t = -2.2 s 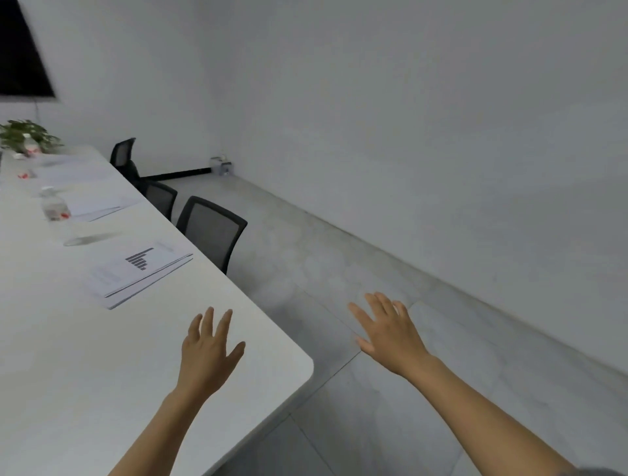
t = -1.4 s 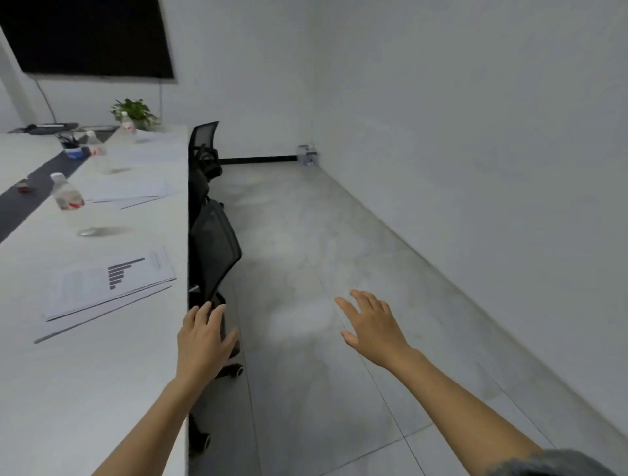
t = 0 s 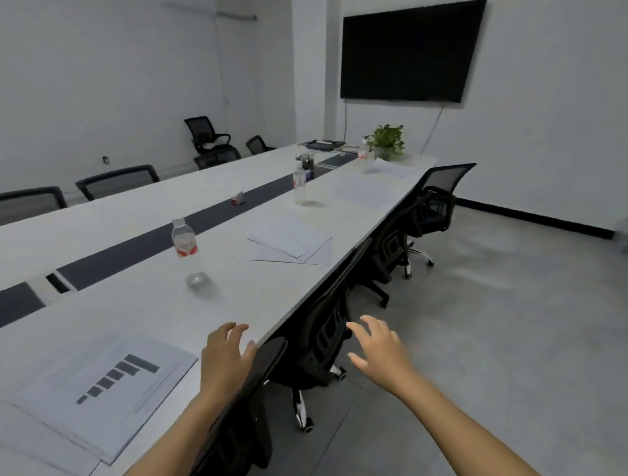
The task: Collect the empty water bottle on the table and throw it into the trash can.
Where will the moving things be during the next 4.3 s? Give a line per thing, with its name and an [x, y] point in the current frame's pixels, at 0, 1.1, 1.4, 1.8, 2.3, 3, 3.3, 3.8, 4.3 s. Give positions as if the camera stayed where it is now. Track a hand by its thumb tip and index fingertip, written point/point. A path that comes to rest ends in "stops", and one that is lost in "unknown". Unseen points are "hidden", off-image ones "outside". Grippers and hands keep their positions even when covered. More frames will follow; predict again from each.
clear plastic water bottle with red label: [187, 253] [188, 250] [204, 230] [326, 186] [371, 192] [310, 198] [300, 201] [296, 199] [312, 187]
clear plastic water bottle with red label: [299, 184] [299, 184] [299, 184] [299, 184] [299, 184] [299, 184] [299, 184] [302, 181] [311, 172]
left hand: [249, 340]/[245, 324] [185, 223]/[172, 216] [204, 208]/[197, 200] [329, 164]/[318, 150] [387, 170]/[367, 169] [318, 177]/[304, 184] [310, 181]/[295, 186] [308, 178]/[291, 182] [326, 170]/[311, 168]
right hand: [347, 347]/[346, 316] [258, 249]/[250, 238] [269, 233]/[263, 222] [329, 198]/[332, 181] [376, 190]/[372, 180] [331, 179]/[328, 173] [313, 172]/[308, 167] [300, 169]/[290, 166] [312, 157]/[306, 155]

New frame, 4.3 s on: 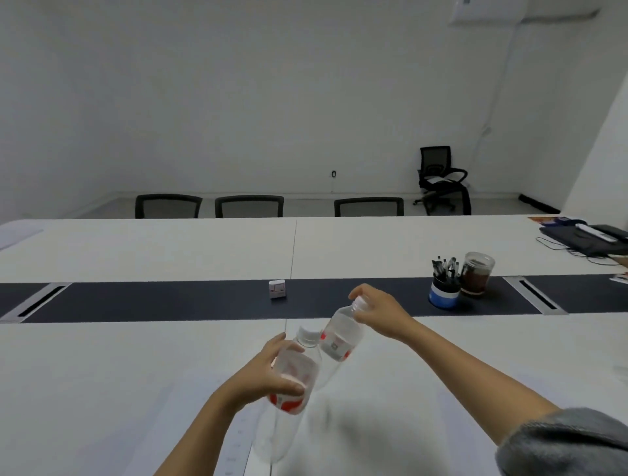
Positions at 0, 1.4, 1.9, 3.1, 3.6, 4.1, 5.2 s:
clear plastic water bottle with red label: [292, 391] outside outside [602, 425] outside hidden hidden
clear plastic water bottle with red label: [338, 342] outside [615, 396] [513, 407] outside hidden hidden
left hand: [308, 391]/[306, 345] outside outside outside/[538, 399] unknown
right hand: [354, 309]/[348, 296] outside outside outside outside unknown

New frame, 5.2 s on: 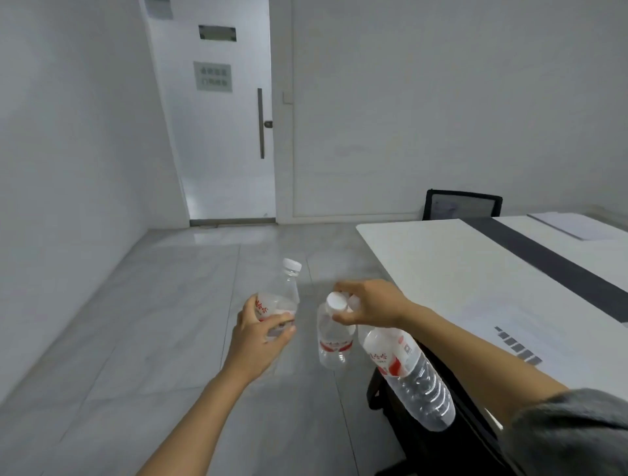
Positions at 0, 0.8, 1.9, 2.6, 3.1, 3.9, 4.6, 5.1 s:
clear plastic water bottle with red label: [336, 334] [321, 209] [356, 183] [400, 169] [442, 175] [501, 206] [498, 245] [506, 253]
clear plastic water bottle with red label: [277, 306] [296, 211] [343, 174] [388, 163] [432, 171] [498, 207] [500, 248] [500, 253]
clear plastic water bottle with red label: [402, 368] [340, 230] [360, 195] [393, 179] [431, 184] [481, 212] [481, 249] [482, 255]
left hand: [300, 327]/[299, 320] [301, 220]/[289, 198] [347, 181]/[346, 174] [391, 168]/[391, 164] [433, 176]/[434, 176] [495, 211]/[498, 212] [498, 251]/[506, 254] [498, 257]/[507, 259]
right hand: [330, 315]/[331, 294] [323, 200]/[327, 195] [357, 180]/[363, 179] [400, 168]/[406, 169] [443, 176]/[449, 178] [496, 214]/[498, 217] [498, 254]/[497, 259] [499, 260]/[498, 264]

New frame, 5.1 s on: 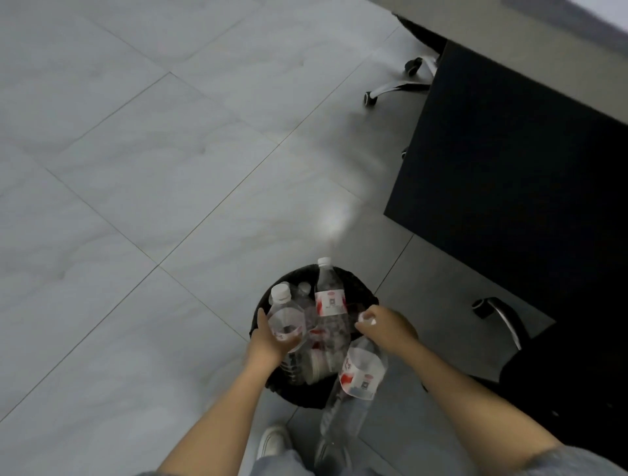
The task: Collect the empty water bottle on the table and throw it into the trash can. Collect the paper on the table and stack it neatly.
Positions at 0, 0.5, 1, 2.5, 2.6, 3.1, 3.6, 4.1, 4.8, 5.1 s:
clear plastic water bottle with red label: [355, 388] [359, 380] [382, 345] hidden hidden hidden hidden hidden hidden hidden
left hand: [303, 332]/[263, 304] [291, 344]/[266, 328] [277, 373]/[263, 347] unknown
right hand: [356, 321]/[362, 319] [382, 325]/[391, 335] [397, 320]/[403, 323] unknown

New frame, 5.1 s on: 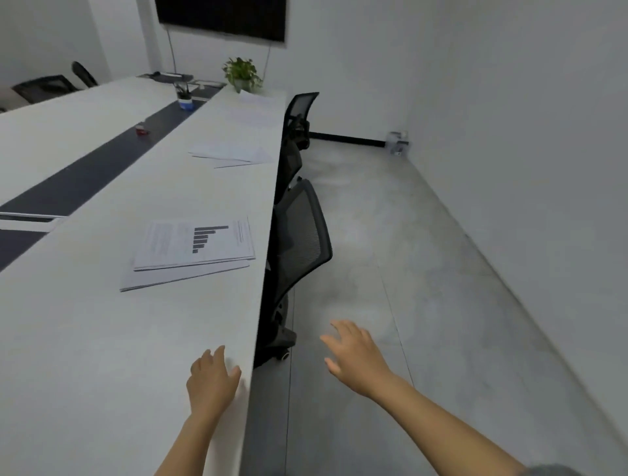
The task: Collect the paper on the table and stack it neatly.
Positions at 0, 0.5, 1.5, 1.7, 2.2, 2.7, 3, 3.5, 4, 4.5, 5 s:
sheaf of papers with bar chart: [192, 246] [192, 246] [192, 246] [209, 272] [215, 276] [192, 222] [185, 240] [205, 215] [283, 154] [331, 153] [322, 143]
left hand: [233, 365]/[220, 346] [226, 311]/[226, 310] [194, 297]/[170, 306] [195, 293]/[179, 310] [206, 282]/[194, 283] [184, 239]/[171, 240] [169, 235]/[153, 226] [183, 196]/[181, 202] [266, 140]/[267, 137] [321, 155]/[324, 154] [279, 156]/[275, 157]
right hand: [332, 397]/[332, 365] [269, 279]/[262, 267] [232, 265]/[224, 263] [248, 247]/[254, 241] [254, 268]/[254, 268] [224, 212]/[217, 205] [215, 211]/[201, 205] [229, 198]/[224, 191] [332, 142]/[321, 159] [363, 151]/[362, 151] [347, 142]/[346, 144]

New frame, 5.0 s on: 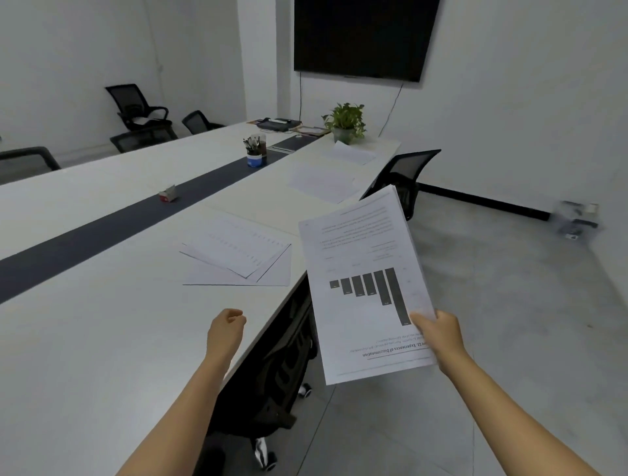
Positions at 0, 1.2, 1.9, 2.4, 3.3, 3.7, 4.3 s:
sheaf of papers with bar chart: [365, 288] [276, 238] [257, 264] [261, 268] [251, 211] [253, 208] [248, 216]
sheaf of white papers with faint writing: [237, 251] [252, 268] [266, 282] [267, 282] [247, 215] [249, 213] [246, 219]
left hand: [240, 318]/[242, 312] [270, 278]/[265, 294] [244, 278]/[239, 293] [252, 281]/[236, 286] [240, 216]/[220, 216] [242, 201]/[216, 209] [233, 223]/[225, 225]
right hand: [412, 317]/[409, 320] [303, 238]/[298, 241] [282, 260]/[278, 258] [288, 262]/[277, 260] [267, 205]/[256, 198] [265, 191]/[251, 190] [260, 196]/[253, 197]

